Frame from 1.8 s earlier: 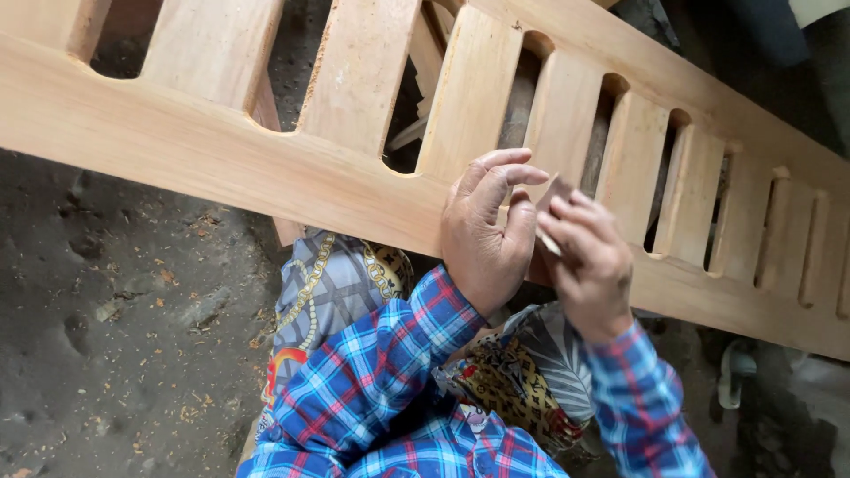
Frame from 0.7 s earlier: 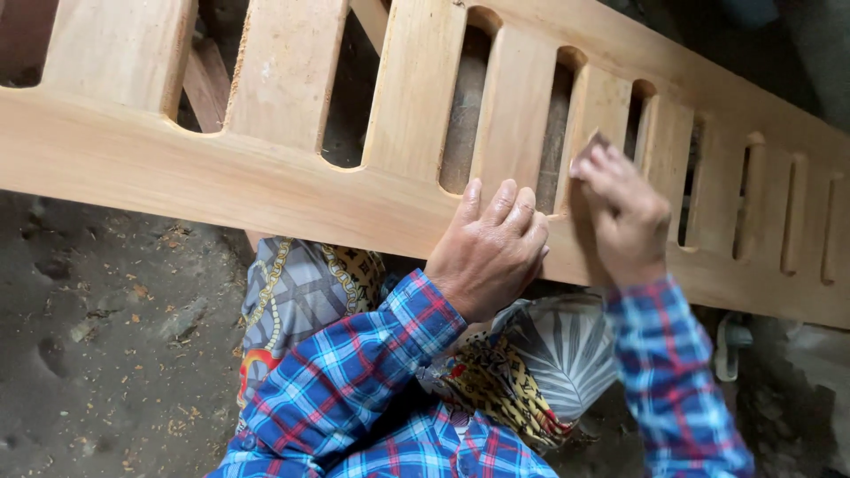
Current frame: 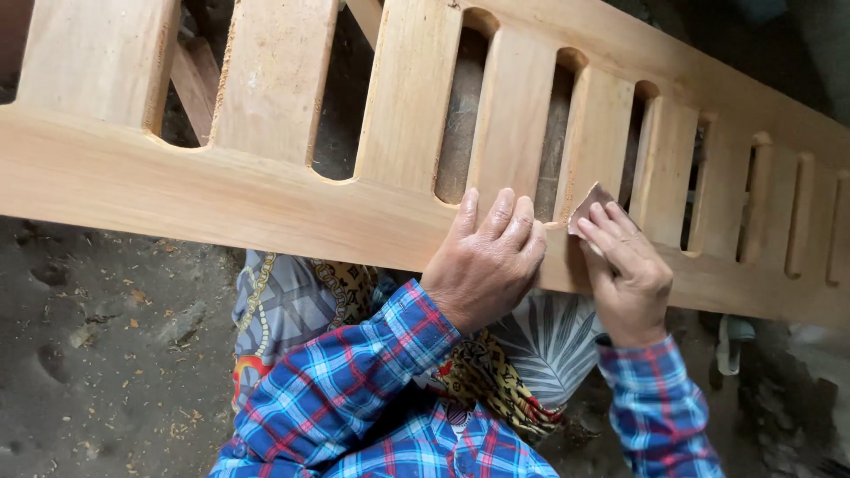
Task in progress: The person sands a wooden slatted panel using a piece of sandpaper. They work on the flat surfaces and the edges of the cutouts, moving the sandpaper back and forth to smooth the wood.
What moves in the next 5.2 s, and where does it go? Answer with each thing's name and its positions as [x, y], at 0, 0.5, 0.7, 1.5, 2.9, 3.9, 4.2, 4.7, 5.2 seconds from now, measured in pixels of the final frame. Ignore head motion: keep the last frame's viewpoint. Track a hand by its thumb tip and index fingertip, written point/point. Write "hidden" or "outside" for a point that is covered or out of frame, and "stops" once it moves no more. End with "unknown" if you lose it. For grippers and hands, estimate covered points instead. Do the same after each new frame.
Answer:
folded reddish-brown sandpaper: [591, 210] [620, 88] [604, 183] [580, 197] [620, 80] [626, 255] [642, 237] [616, 207] [605, 118]
left hand: [537, 255]/[535, 227] [533, 245]/[533, 228] [535, 251]/[535, 227] [534, 249]/[535, 227] [534, 244]/[534, 226] [611, 229]/[611, 205] [640, 218]/[642, 198] [636, 242]/[628, 220] [608, 141]/[638, 123]
right hand: [578, 240]/[576, 223] [606, 113]/[610, 93] [595, 211]/[589, 196] [569, 230]/[569, 212] [612, 87]/[609, 77] [632, 244]/[633, 227] [667, 229]/[666, 218] [692, 198]/[704, 182] [703, 208]/[715, 194]

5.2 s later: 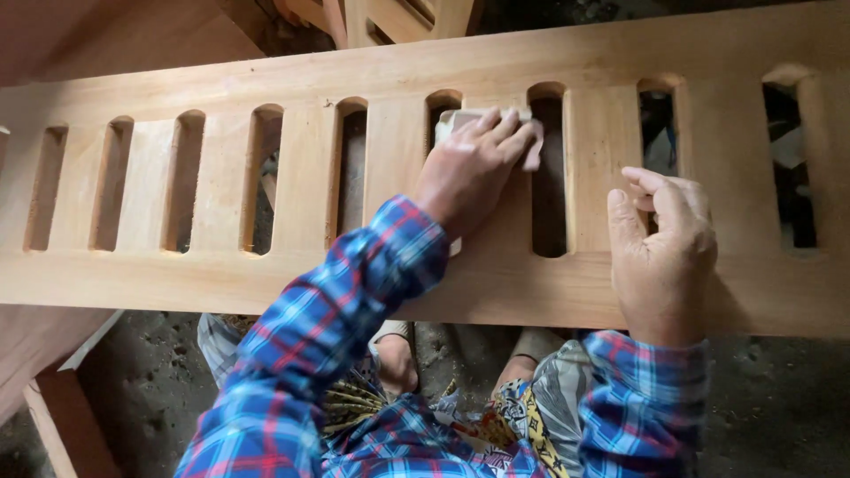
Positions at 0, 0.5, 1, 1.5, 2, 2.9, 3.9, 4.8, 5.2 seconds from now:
folded reddish-brown sandpaper: [489, 137] [480, 151] [476, 259] [479, 155] [478, 134] [480, 127] [499, 228] [530, 144] [541, 242]
left hand: [503, 155]/[532, 127] [520, 181]/[523, 154] [482, 294]/[513, 263] [511, 170]/[522, 156] [499, 148]/[519, 138] [487, 145]/[515, 116] [490, 269]/[543, 244] [536, 161]/[533, 170] [545, 254]/[563, 246]
right hand: [619, 195]/[627, 176] [612, 260]/[629, 221] [610, 259]/[630, 235] [612, 265]/[630, 239] [609, 268]/[626, 240] [615, 258]/[630, 236] [619, 258]/[631, 237] stops

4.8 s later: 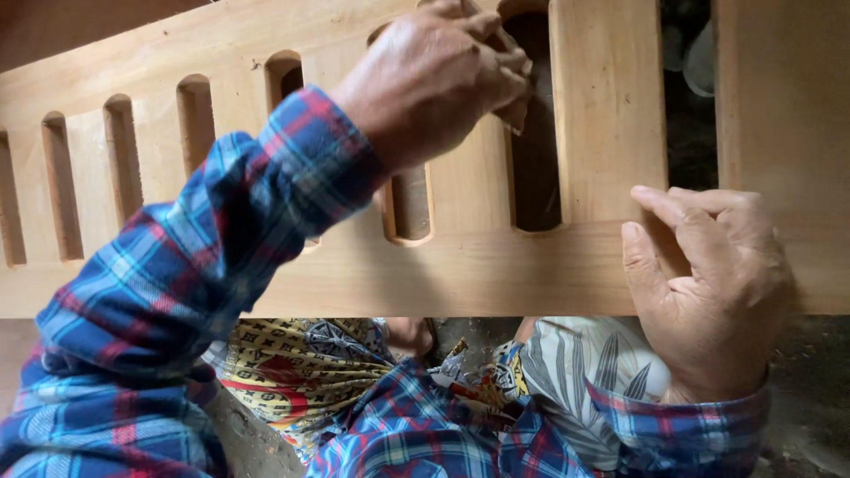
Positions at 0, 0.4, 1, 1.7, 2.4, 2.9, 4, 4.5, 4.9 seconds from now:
folded reddish-brown sandpaper: [505, 80] [512, 223] [456, 61] [490, 99] [462, 135] [465, 76] [459, 241] [463, 78] [453, 109]
left hand: [513, 102]/[512, 114] [515, 241]/[543, 224] [492, 89]/[510, 59] [515, 142]/[513, 145] [471, 164]/[514, 147] [474, 94]/[507, 60] [477, 294]/[503, 249] [478, 108]/[515, 67] [465, 128]/[500, 100]
right hand: [633, 221]/[642, 195] [634, 218]/[643, 192] [638, 216]/[648, 195] [640, 217]/[647, 193] [640, 213]/[645, 195] [643, 214]/[649, 193] [646, 210]/[651, 188] [644, 213]/[648, 192] [640, 213]/[647, 192]

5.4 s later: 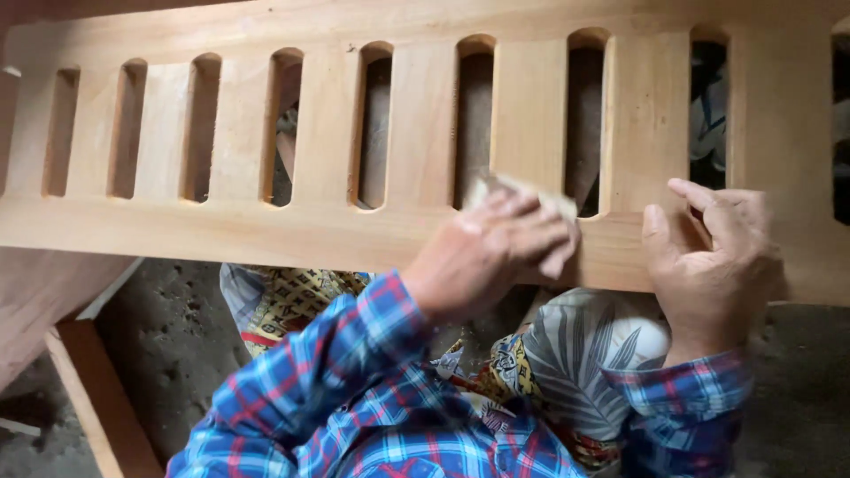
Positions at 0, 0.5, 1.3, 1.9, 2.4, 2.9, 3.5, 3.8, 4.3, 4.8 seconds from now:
folded reddish-brown sandpaper: [523, 219] [526, 263] [508, 186] [511, 80] [496, 137] [489, 179] [500, 49] [486, 204] [520, 36] [494, 208]
left hand: [543, 254]/[569, 234] [531, 284]/[532, 260] [438, 217]/[444, 194] [451, 161]/[453, 120] [449, 166]/[446, 122] [448, 163]/[450, 122] [445, 164]/[450, 122] [449, 160]/[453, 121] [444, 160]/[446, 120] [447, 166]/[444, 124]
right hand: [656, 210]/[671, 186] [530, 285]/[553, 229] [504, 206]/[501, 165] [515, 105]/[502, 83] [500, 163]/[490, 139] [483, 203]/[483, 175] [489, 65]/[495, 47] [482, 228]/[485, 200] [507, 46]/[526, 48] [497, 233]/[487, 214]

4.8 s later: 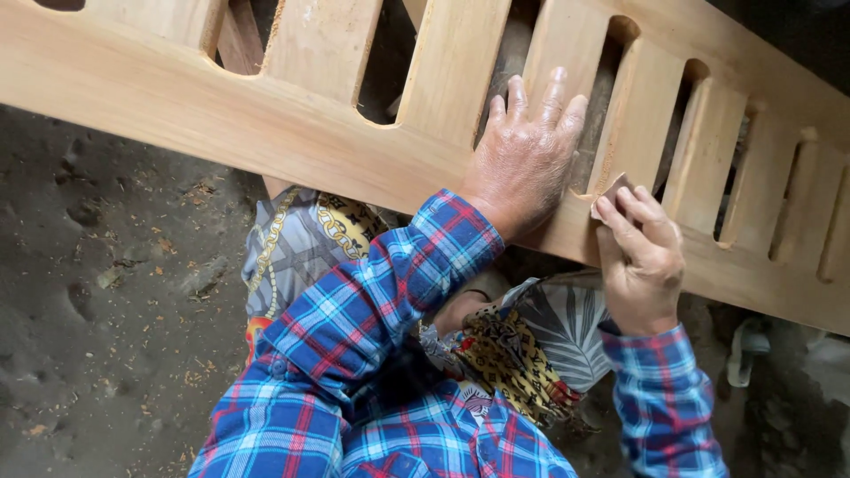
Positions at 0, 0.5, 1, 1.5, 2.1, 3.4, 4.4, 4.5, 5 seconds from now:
folded reddish-brown sandpaper: [611, 199] [645, 72] [613, 128] [613, 129] [633, 39] [609, 203] [655, 84] [661, 67] [611, 190]
right hand: [604, 223]/[602, 203] [633, 96]/[633, 68] [610, 151]/[601, 135] [620, 164]/[597, 137] [620, 62]/[612, 50] [615, 224]/[603, 208] [654, 103]/[654, 80] [658, 86]/[663, 54] [614, 222]/[602, 202]

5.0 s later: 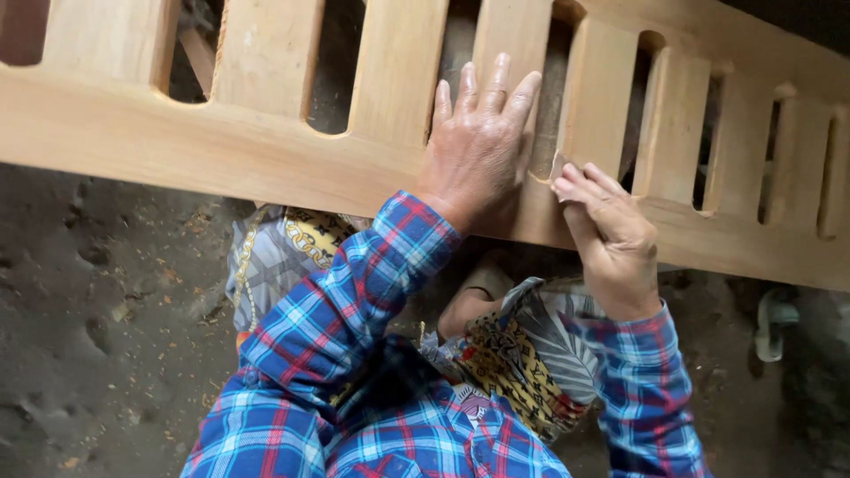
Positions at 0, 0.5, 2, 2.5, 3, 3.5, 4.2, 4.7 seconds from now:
folded reddish-brown sandpaper: [560, 173] [599, 191] [611, 109] [593, 189] [627, 52] [617, 136] [553, 237] [509, 212]
left hand: [528, 136]/[534, 74] [604, 167]/[613, 141] [613, 159]/[644, 114] [597, 237]/[615, 195] [639, 92]/[652, 64] [630, 175]/[640, 158] [535, 266]/[579, 242] [522, 248]/[537, 208]
right hand: [568, 204]/[554, 186] [624, 167]/[613, 147] [653, 152]/[703, 122] [652, 153]/[701, 122] [652, 152]/[702, 123] [660, 151]/[699, 123] [661, 154]/[703, 126] [734, 160]/[772, 142]

